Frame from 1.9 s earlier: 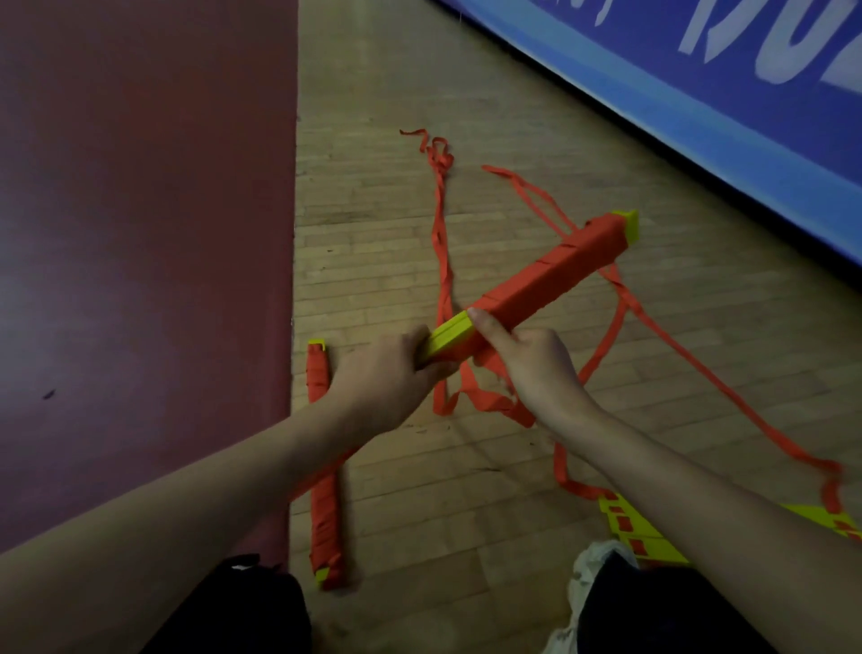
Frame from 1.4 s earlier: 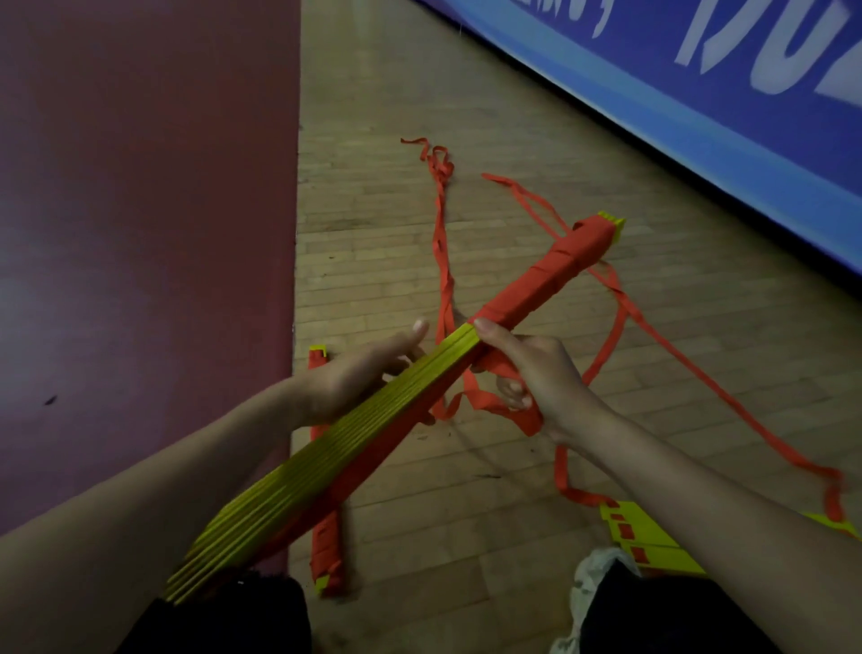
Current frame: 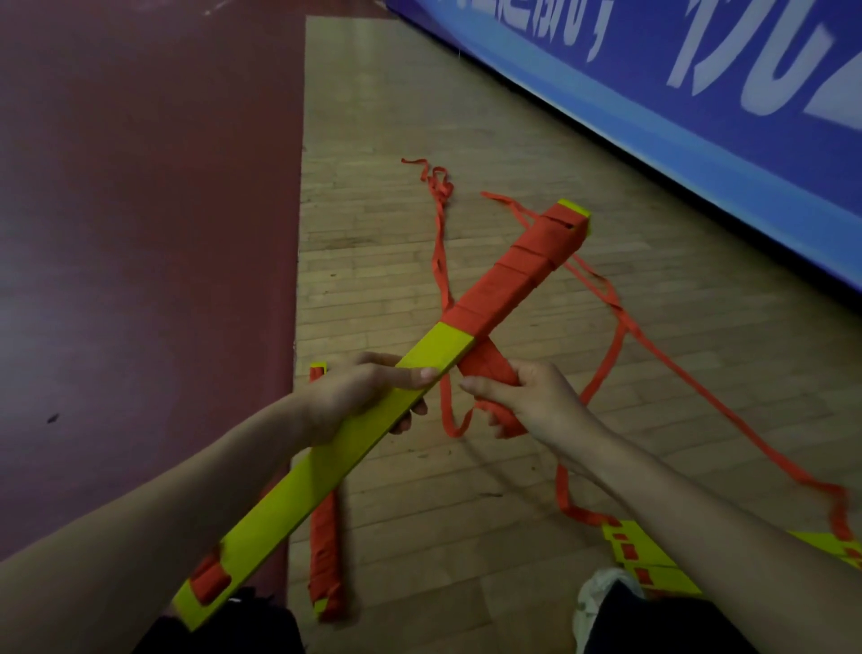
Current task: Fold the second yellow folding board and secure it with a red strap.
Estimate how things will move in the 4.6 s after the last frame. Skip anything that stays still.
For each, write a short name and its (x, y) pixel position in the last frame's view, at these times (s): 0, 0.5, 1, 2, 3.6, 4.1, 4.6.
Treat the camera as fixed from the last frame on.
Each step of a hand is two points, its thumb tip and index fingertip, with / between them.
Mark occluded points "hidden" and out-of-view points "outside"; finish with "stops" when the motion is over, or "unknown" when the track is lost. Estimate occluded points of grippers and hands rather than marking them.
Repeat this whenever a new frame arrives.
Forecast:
yellow folding slat bundle wrapped in red: (411, 373) (437, 369) (452, 377) (438, 372) (448, 378) (449, 391) (437, 371)
long red strap: (492, 384) (490, 410) (498, 418) (508, 391) (500, 429) (502, 434) (516, 418)
left hand: (437, 376)/(432, 388) (458, 389)/(428, 383) (468, 376)/(452, 389) (455, 377)/(446, 401) (469, 413)/(442, 381) (485, 404)/(460, 372) (449, 363)/(428, 409)
right hand: (459, 379)/(471, 389) (465, 336)/(486, 387) (476, 341)/(478, 374) (475, 395)/(481, 390) (471, 356)/(492, 399) (475, 349)/(489, 383) (490, 340)/(479, 371)

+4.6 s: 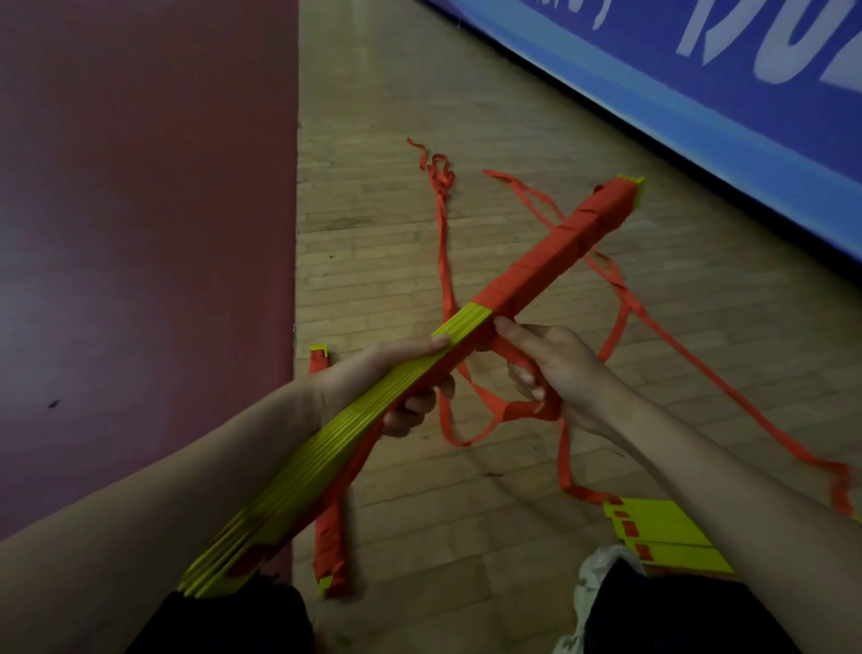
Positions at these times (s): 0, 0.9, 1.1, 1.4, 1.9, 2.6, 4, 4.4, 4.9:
yellow folding slat bundle wrapped in red: (438, 351) (446, 332) (444, 331) (441, 336) (440, 354) (466, 351) (443, 345) (377, 339) (446, 358)
long red strap: (519, 398) (514, 381) (517, 374) (514, 368) (518, 370) (508, 417) (517, 356) (483, 395) (460, 399)
left hand: (450, 342)/(428, 390) (452, 329)/(453, 380) (450, 326)/(447, 382) (456, 332)/(452, 379) (464, 363)/(448, 380) (472, 393)/(441, 344) (441, 389)/(468, 348) (389, 356)/(402, 307) (441, 401)/(472, 358)
right hand: (493, 318)/(480, 351) (496, 313)/(483, 348) (488, 341)/(484, 361) (480, 349)/(484, 344) (480, 346)/(489, 355) (473, 326)/(491, 361) (573, 327)/(561, 315) (485, 418)/(500, 457) (480, 398)/(473, 337)

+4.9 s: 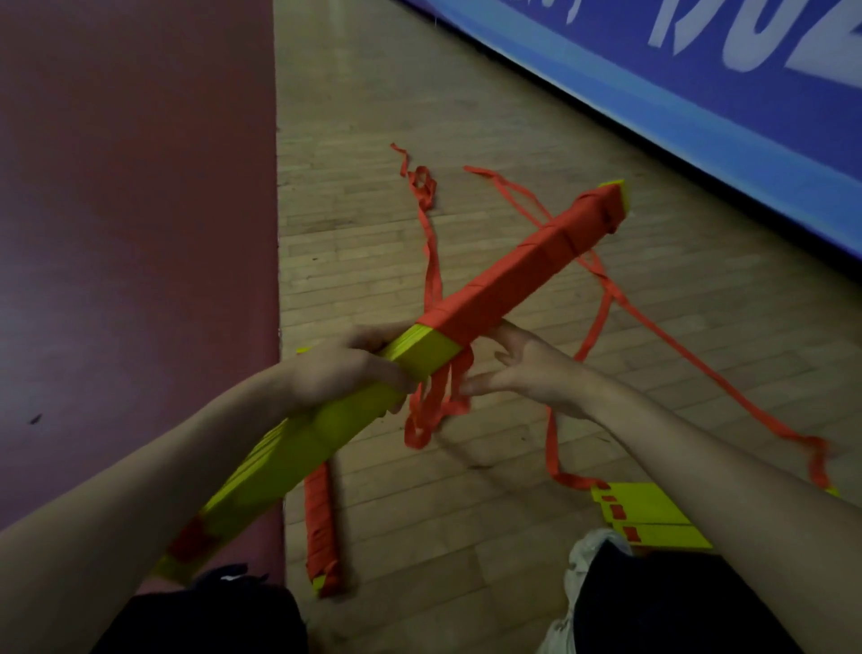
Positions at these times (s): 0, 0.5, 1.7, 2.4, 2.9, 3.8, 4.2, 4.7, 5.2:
yellow folding slat bundle wrapped in red: (420, 351) (402, 339) (436, 336) (421, 302) (430, 329) (439, 318) (439, 306) (432, 302) (421, 306)
long red strap: (438, 391) (463, 382) (491, 415) (481, 374) (484, 404) (482, 402) (484, 403) (500, 380) (492, 378)
left hand: (416, 393)/(446, 350) (404, 375)/(433, 341) (426, 358)/(430, 387) (402, 346)/(419, 362) (425, 359)/(417, 362) (427, 376)/(437, 377) (419, 319)/(430, 361) (413, 330)/(417, 354) (421, 328)/(417, 347)
right hand: (457, 389)/(448, 329) (448, 356)/(435, 361) (450, 308)/(453, 348) (453, 352)/(460, 360) (438, 326)/(466, 361) (461, 296)/(458, 328) (446, 341)/(452, 359) (459, 329)/(459, 347) (463, 311)/(472, 341)

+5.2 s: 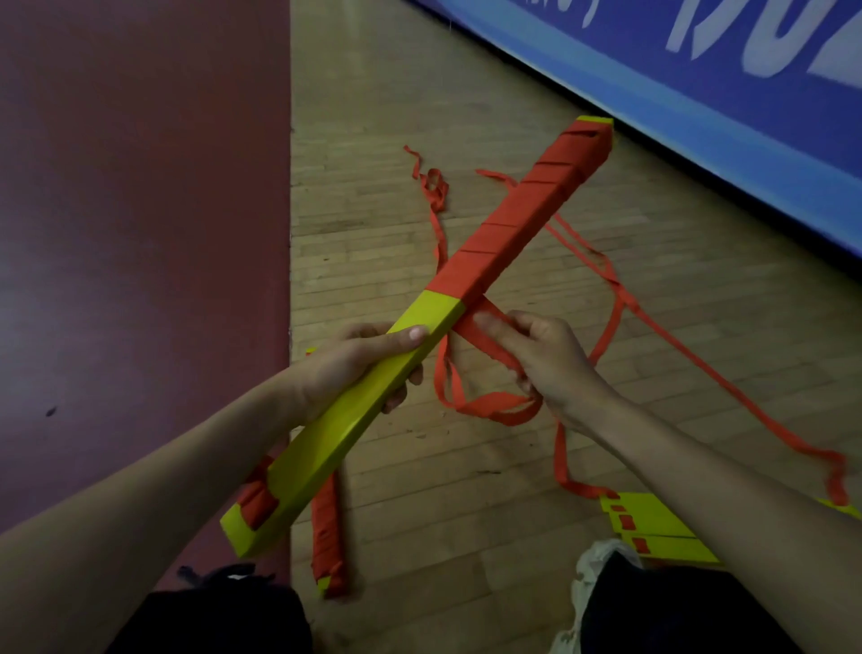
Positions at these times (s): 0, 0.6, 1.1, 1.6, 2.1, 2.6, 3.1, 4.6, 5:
yellow folding slat bundle wrapped in red: (435, 310) (426, 311) (457, 334) (478, 315) (470, 294) (451, 285) (448, 302) (503, 273) (456, 314)
long red strap: (505, 384) (504, 375) (491, 401) (505, 395) (514, 384) (508, 370) (495, 359) (511, 381) (502, 379)
left hand: (434, 333)/(430, 351) (428, 352)/(432, 349) (450, 367)/(428, 344) (449, 347)/(458, 376) (445, 350)/(447, 371) (425, 330)/(429, 353) (441, 337)/(437, 346) (442, 399)/(458, 388) (442, 383)/(435, 385)
right hand: (476, 316)/(485, 346) (468, 349)/(473, 349) (459, 308)/(487, 359) (480, 299)/(483, 329) (472, 325)/(474, 331) (477, 325)/(479, 358) (459, 335)/(475, 345) (483, 313)/(477, 329) (475, 366)/(474, 371)

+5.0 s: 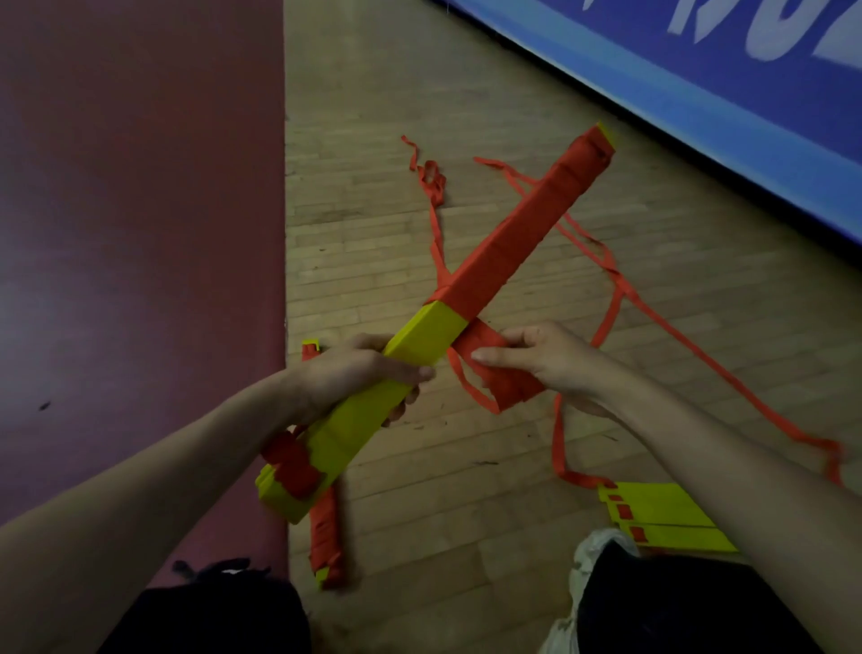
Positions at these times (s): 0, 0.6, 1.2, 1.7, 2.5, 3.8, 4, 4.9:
yellow folding slat bundle wrapped in red: (451, 305) (457, 282) (482, 275) (506, 260) (486, 264) (497, 268) (508, 263) (525, 236)
long red strap: (498, 371) (487, 353) (490, 382) (502, 378) (506, 359) (506, 378) (501, 384) (510, 368)
left hand: (437, 375)/(430, 377) (423, 322)/(434, 349) (463, 345)/(431, 341) (480, 323)/(452, 322) (435, 301)/(441, 385) (463, 316)/(436, 347) (483, 347)/(427, 345) (457, 309)/(469, 370)
right hand: (471, 358)/(470, 362) (460, 334)/(460, 326) (451, 293)/(474, 333) (485, 283)/(482, 308) (485, 320)/(467, 332) (465, 292)/(483, 343) (464, 294)/(489, 344) (480, 282)/(478, 301)

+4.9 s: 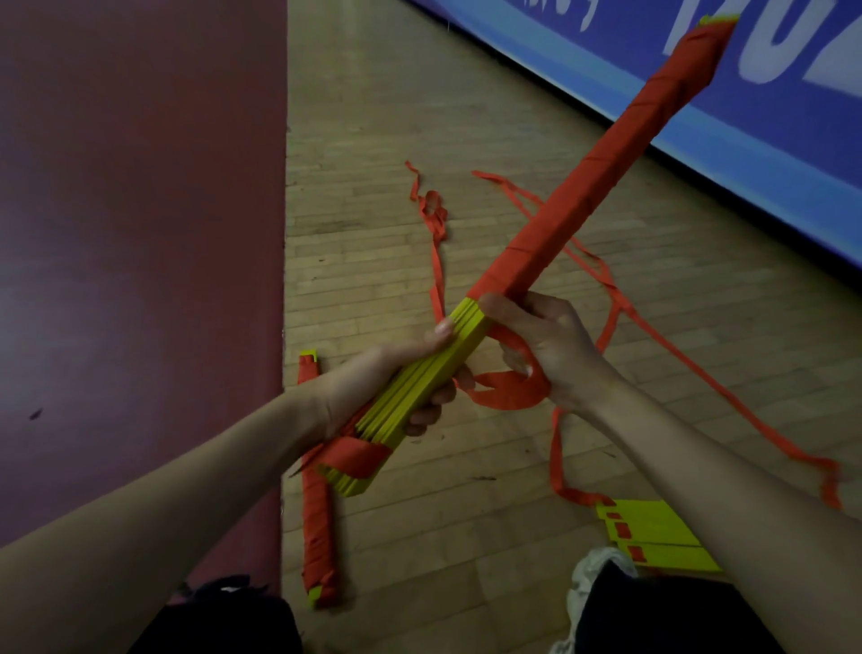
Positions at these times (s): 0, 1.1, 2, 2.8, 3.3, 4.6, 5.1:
yellow folding slat bundle wrapped in red: (528, 256) (497, 249) (548, 238) (569, 230) (559, 241) (543, 265) (532, 271)
long red strap: (512, 387) (496, 363) (509, 387) (509, 386) (506, 397) stops
left hand: (460, 328)/(471, 389) (438, 335)/(434, 358) (492, 382)/(478, 348) (438, 309)/(452, 347) (416, 377)/(420, 388) (398, 313)/(452, 346) (431, 349)/(421, 358)
right hand: (483, 301)/(480, 319) (464, 330)/(485, 352) (487, 291)/(493, 314) (487, 302)/(483, 312) (480, 311)/(482, 317) (488, 304)/(499, 327) (486, 308)/(493, 325)

